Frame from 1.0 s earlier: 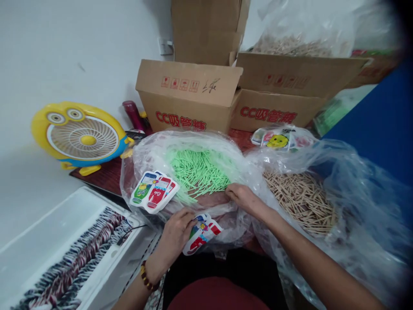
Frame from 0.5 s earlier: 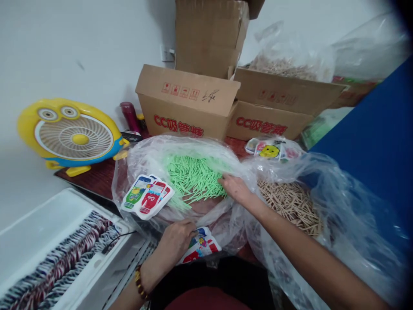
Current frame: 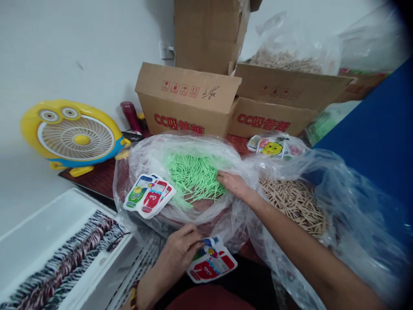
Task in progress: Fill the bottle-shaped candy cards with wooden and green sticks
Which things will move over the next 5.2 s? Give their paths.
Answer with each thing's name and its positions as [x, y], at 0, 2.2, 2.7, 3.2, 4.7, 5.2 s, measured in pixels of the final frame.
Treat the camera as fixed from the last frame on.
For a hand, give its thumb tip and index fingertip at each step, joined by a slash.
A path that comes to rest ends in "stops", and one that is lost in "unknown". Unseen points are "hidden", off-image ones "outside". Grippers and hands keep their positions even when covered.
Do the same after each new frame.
bottle-shaped candy card: [210, 260] [209, 260] [215, 253] [215, 235] [226, 208] [237, 208]
bunch of green sticks: hidden [219, 195] [221, 209] [208, 209] [216, 195] [226, 196]
left hand: [202, 242]/[204, 250] [200, 234]/[194, 248] [205, 226]/[207, 230] [203, 215]/[206, 215] [218, 201]/[219, 197] [232, 203]/[231, 201]
right hand: [221, 181]/[217, 183] [224, 189]/[221, 186] [221, 204]/[217, 200] [209, 195]/[201, 198] [229, 190]/[231, 197] [241, 195]/[239, 197]

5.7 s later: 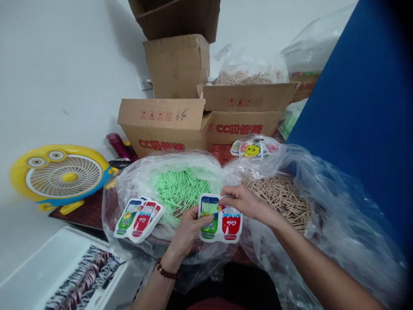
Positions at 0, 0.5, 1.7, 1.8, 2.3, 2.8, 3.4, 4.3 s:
bottle-shaped candy card: [220, 218] [211, 236] [213, 249] [214, 249] [214, 247] [216, 246] [211, 236] [227, 257]
bunch of green sticks: [209, 208] [199, 224] hidden hidden hidden hidden hidden hidden
left hand: [215, 217]/[215, 209] [205, 232]/[206, 227] [204, 245]/[206, 239] [204, 245]/[207, 238] [206, 242]/[208, 233] [208, 241]/[211, 231] [208, 235]/[207, 224] [231, 242]/[226, 244]
right hand: [221, 201]/[222, 205] [212, 202]/[213, 208] [204, 198]/[205, 193] [204, 202]/[204, 197] [206, 218]/[202, 223] [204, 221]/[210, 230] [216, 221]/[215, 223] [231, 232]/[237, 237]

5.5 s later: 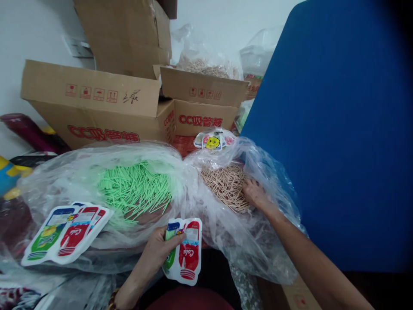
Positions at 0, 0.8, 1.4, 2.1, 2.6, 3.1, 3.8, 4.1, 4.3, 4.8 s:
bottle-shaped candy card: [183, 250] [183, 252] [183, 251] [183, 253] [183, 251] [191, 248] [207, 238] stops
bunch of wooden sticks: hidden hidden hidden hidden hidden [243, 185] [227, 199] stops
left hand: [187, 235]/[184, 238] [186, 235]/[184, 237] [186, 236]/[185, 238] [187, 236]/[186, 238] [187, 235]/[185, 238] [194, 233]/[194, 236] [210, 224]/[209, 227] [212, 225]/[211, 227] stops
right hand: [246, 189]/[243, 189] [228, 190]/[226, 193] [234, 188]/[231, 191] [231, 189]/[229, 193] [232, 188]/[230, 190] [242, 183]/[237, 183] [229, 193]/[228, 192] [230, 194]/[230, 192] [229, 192]/[228, 191] [230, 195]/[229, 196]

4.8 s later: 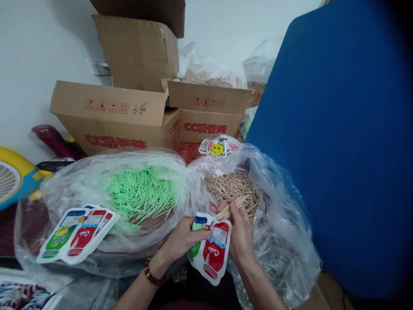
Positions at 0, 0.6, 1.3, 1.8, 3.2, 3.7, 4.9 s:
bottle-shaped candy card: [210, 247] [216, 224] [219, 206] [213, 209] [199, 220] [206, 229] [207, 232]
bunch of wooden sticks: [229, 209] [230, 197] [228, 196] [222, 197] [205, 208] [215, 218] hidden
left hand: [213, 234]/[213, 235] [222, 214]/[221, 213] [221, 198]/[221, 196] [217, 202]/[215, 197] [204, 214]/[202, 209] [210, 222]/[209, 218] [214, 226]/[213, 223]
right hand: [231, 202]/[230, 203] [234, 191]/[229, 182] [228, 201]/[223, 191] [220, 207]/[217, 199] [237, 207]/[234, 211] [234, 190]/[234, 182] [218, 210]/[213, 219]

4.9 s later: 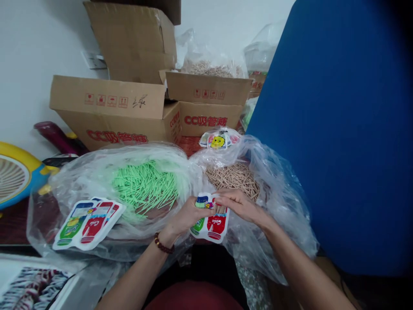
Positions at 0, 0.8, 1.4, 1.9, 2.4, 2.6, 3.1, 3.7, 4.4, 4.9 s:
bottle-shaped candy card: [210, 218] [200, 204] [199, 208] [202, 211] stops
bottle-shaped candy card: [84, 225] [84, 225] [84, 225] [87, 223] [74, 219] [93, 229] [130, 255] [132, 258] [136, 266] [142, 260]
left hand: [216, 212]/[215, 210] [192, 201]/[186, 188] [131, 208]/[130, 203] [81, 212]/[65, 212] [67, 210]/[65, 213] [85, 215]/[84, 215] [125, 236]/[130, 235] [128, 238]/[134, 236] [132, 240]/[133, 245] [134, 231]/[134, 239]

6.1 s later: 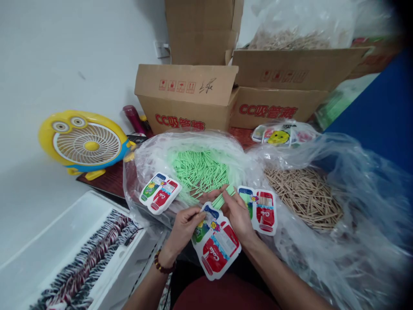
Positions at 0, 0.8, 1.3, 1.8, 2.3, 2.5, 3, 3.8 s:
bottle-shaped candy card: [215, 241] [207, 220] [205, 201] [221, 197] [238, 204] [242, 205] [243, 208] [246, 224]
bunch of green sticks: [223, 198] [192, 198] [202, 193] [211, 188] [228, 195] [231, 194] [233, 200] hidden
left hand: [207, 213]/[206, 222] [194, 203]/[197, 202] [189, 192]/[193, 202] [216, 198]/[217, 190] [233, 202]/[233, 199] [236, 201]/[235, 201] [239, 207]/[237, 206] [253, 219]/[247, 214]
right hand: [223, 193]/[218, 191] [197, 197]/[186, 189] [210, 190]/[218, 195] [229, 185]/[231, 190] [248, 192]/[250, 197] [251, 194]/[255, 200] [254, 199]/[255, 204] [253, 209]/[256, 214]

